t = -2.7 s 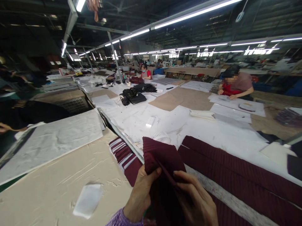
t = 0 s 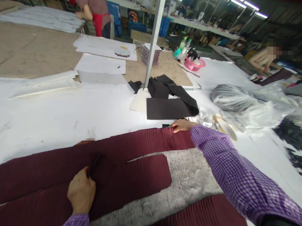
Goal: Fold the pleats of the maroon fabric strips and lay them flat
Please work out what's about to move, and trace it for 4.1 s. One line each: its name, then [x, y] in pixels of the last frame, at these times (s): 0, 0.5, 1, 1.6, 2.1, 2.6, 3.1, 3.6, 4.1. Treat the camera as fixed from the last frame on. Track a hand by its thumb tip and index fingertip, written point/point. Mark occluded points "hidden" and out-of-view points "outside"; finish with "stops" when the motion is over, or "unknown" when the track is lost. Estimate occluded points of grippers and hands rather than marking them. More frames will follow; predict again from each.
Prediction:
right hand: [172, 132]/[173, 131] [171, 132]/[172, 132] [172, 130]/[170, 126] [185, 131]/[186, 128] [187, 129]/[188, 127] [188, 130]/[190, 128] [188, 130]/[189, 126] [174, 130]/[173, 127] [174, 131]/[169, 127]

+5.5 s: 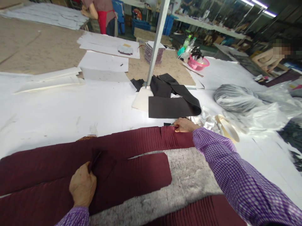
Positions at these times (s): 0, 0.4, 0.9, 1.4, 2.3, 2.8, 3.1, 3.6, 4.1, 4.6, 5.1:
right hand: [175, 130]/[177, 128] [181, 129]/[182, 127] [181, 128]/[182, 127] [179, 129]/[180, 127] [178, 128]/[179, 126] unknown

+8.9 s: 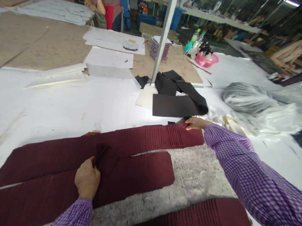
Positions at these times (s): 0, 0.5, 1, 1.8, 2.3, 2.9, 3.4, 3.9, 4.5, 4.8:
stack of maroon fabric pieces: [107, 162] [107, 162] [107, 162] [106, 162] [105, 160] [107, 161] [103, 168] hidden hidden hidden
right hand: [185, 129]/[187, 127] [185, 128]/[186, 126] [185, 128]/[185, 126] [182, 131]/[182, 124] [155, 133]/[154, 125] [189, 126]/[193, 121] outside/[130, 217] unknown

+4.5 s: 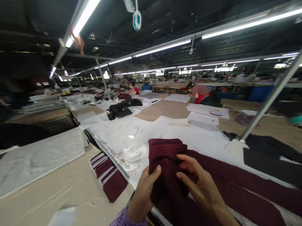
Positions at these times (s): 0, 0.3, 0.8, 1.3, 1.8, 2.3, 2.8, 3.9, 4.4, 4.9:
stack of maroon fabric pieces: [167, 173] [155, 177] [146, 178] [146, 176] [142, 176] [138, 179] [138, 176] [138, 172] [138, 176] [139, 178]
left hand: [162, 165]/[163, 159] [146, 171]/[148, 166] [136, 178]/[140, 175] [136, 175]/[142, 170] [133, 171]/[139, 163] [131, 170]/[136, 163] [132, 168]/[137, 159] [118, 160]/[131, 154] stops
right hand: [179, 170]/[177, 157] [168, 165]/[165, 155] [162, 171]/[165, 144] [152, 171]/[154, 161] [149, 167]/[156, 148] [148, 166]/[150, 146] [150, 161]/[149, 149] [144, 164]/[142, 162] [147, 171]/[140, 165] [147, 173]/[140, 166]

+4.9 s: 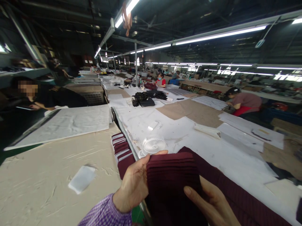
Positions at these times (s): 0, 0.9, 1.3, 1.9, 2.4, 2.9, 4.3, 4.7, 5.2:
stack of maroon fabric pieces: [174, 188] [171, 187] [168, 182] [169, 182] [169, 186] [166, 183] [167, 180] [165, 179] [164, 179]
left hand: [151, 154]/[166, 153] [164, 179]/[168, 164] [162, 171]/[164, 160] [165, 177]/[167, 161] [164, 179]/[168, 164] [161, 176]/[164, 161] [160, 182]/[164, 164] [158, 171]/[161, 160] [160, 173]/[165, 163]
right hand: [185, 187]/[175, 173] [186, 176]/[187, 165] [180, 185]/[173, 171] [179, 181]/[170, 173] [185, 176]/[186, 166] [176, 182]/[166, 176] [177, 178]/[169, 171] [185, 176]/[186, 164] [182, 175]/[182, 164]

